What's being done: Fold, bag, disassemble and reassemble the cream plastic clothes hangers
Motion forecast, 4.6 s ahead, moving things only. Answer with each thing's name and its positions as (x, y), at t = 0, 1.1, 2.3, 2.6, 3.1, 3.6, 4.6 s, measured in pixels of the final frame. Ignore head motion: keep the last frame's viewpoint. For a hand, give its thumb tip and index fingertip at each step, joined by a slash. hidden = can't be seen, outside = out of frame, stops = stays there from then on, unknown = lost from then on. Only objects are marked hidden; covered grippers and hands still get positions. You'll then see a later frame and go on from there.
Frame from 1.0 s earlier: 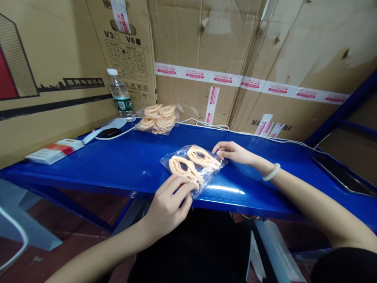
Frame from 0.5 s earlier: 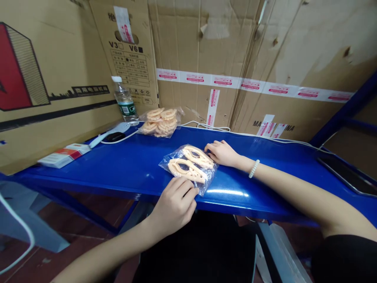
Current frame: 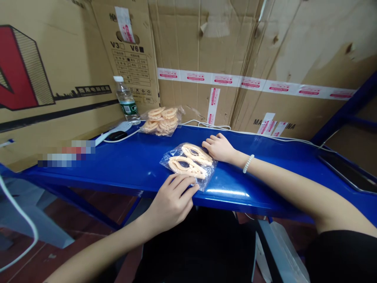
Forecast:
small clear plastic bag: (190, 164) (199, 148) (193, 130) (188, 130) stops
cream folding hanger: (197, 154) (202, 144) (197, 134) stops
cream folding hanger: (187, 167) (198, 153) (184, 134) (181, 130) stops
left hand: (190, 192)/(200, 187) (205, 152)/(209, 143) (201, 125)/(190, 121) (220, 148)/(220, 139) (217, 161)/(214, 161) stops
right hand: (206, 148)/(205, 147) (232, 130)/(230, 130) (236, 129)/(234, 130) (233, 133)/(222, 139) (228, 136)/(209, 147) (221, 146)/(204, 152) (219, 148)/(205, 151)

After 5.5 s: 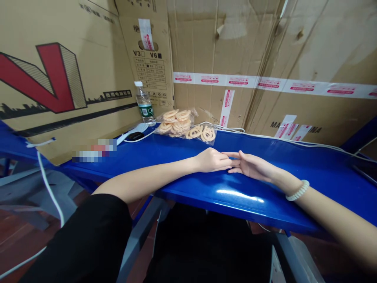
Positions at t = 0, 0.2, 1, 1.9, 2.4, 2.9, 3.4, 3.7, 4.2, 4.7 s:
small clear plastic bag: (201, 134) (201, 134) (201, 134) (204, 137) (235, 152) (238, 167) stops
cream folding hanger: (208, 134) (208, 134) hidden (210, 135) (227, 147) (229, 156) stops
cream folding hanger: (194, 132) (194, 132) (194, 132) (197, 134) (226, 157) (223, 169) (222, 169) (223, 168) (226, 170) (227, 171)
left hand: (231, 166)/(229, 164) (231, 166)/(234, 164) (222, 140)/(217, 141) (211, 143)/(211, 136) (220, 164)/(228, 158) (224, 158)/(228, 150) (224, 157)/(229, 151) (224, 156)/(229, 151) (226, 159)/(232, 153) (228, 160)/(232, 151)
right hand: (235, 150)/(219, 154) (235, 150)/(219, 154) (236, 148)/(223, 150) (253, 137)/(248, 137) (259, 136)/(256, 134) (260, 165)/(252, 171) (242, 167)/(237, 159) (238, 161)/(233, 159) (236, 160)/(226, 155) (235, 162)/(225, 154)

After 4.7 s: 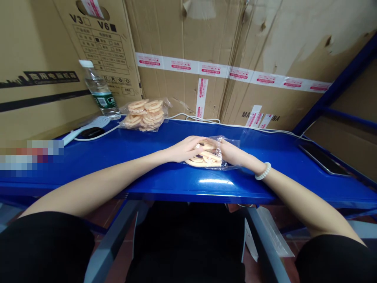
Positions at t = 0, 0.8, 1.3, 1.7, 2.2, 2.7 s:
cream folding hanger: (208, 145) (215, 143) (247, 118) (216, 132) stops
left hand: (204, 149)/(208, 140) (204, 148)/(210, 139) (204, 149)/(207, 142) (204, 151)/(209, 144) (204, 149)/(206, 142) (201, 142)/(200, 134)
right hand: (211, 151)/(202, 144) (222, 145)/(218, 137) (258, 122)/(251, 116) (227, 137)/(220, 133) (231, 152)/(226, 158) (210, 160)/(202, 146)

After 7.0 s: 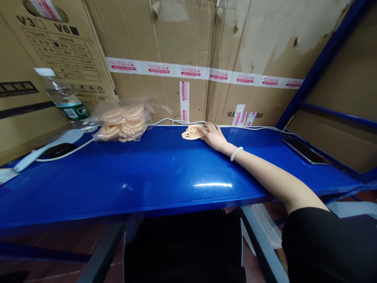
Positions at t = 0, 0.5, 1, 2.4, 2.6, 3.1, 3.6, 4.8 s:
cream folding hanger: (190, 134) (192, 136) (193, 145) (186, 146) (192, 149) (188, 162) (186, 165) (179, 154)
right hand: (202, 137)/(198, 129) (202, 140)/(197, 135) (200, 146)/(198, 139) (205, 137)/(210, 138) (201, 147)/(208, 141) (197, 151)/(195, 154) (197, 156)/(200, 163) (200, 148)/(193, 141)

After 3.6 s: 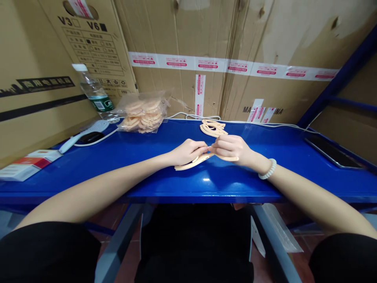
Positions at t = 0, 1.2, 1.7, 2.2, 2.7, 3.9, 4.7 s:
cream folding hanger: (213, 128) (213, 128) (207, 126) (201, 124) (206, 124) stops
cream folding hanger: (200, 159) (193, 147) (194, 148) (196, 147) (198, 143) (193, 143) (192, 140)
cream hanger arm piece: hidden hidden hidden hidden hidden (238, 133) (226, 141)
left hand: (208, 148)/(204, 156) (198, 130)/(200, 129) (195, 130)/(197, 131) (200, 143)/(201, 135) (203, 140)/(203, 136) (194, 133)/(195, 140) (193, 137)/(194, 138)
right hand: (212, 150)/(214, 158) (215, 143)/(207, 136) (199, 129)/(201, 121) (208, 135)/(200, 126) (206, 159)/(201, 153) (220, 143)/(218, 149) (239, 146)/(234, 144)

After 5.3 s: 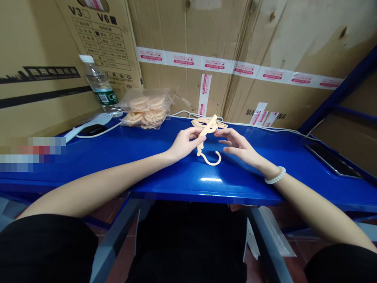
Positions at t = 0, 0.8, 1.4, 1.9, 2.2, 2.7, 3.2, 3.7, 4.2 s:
cream folding hanger: (205, 138) (207, 139) (203, 150) (193, 147) (197, 149) (201, 146) (200, 143) (190, 141) (195, 145)
left hand: (206, 138)/(207, 133) (204, 138)/(204, 137) (207, 149)/(203, 152) (205, 136)/(206, 142) (200, 135)/(201, 138) (201, 134)/(200, 135) (197, 130)/(196, 131) (211, 154)/(213, 146) (209, 157)/(206, 159)
right hand: (222, 149)/(216, 136) (222, 139)/(223, 135) (214, 149)/(216, 155) (237, 131)/(233, 132) (242, 141)/(235, 143) (222, 149)/(217, 143) (215, 155)/(213, 155) (214, 154)/(213, 152) (211, 165)/(213, 160)

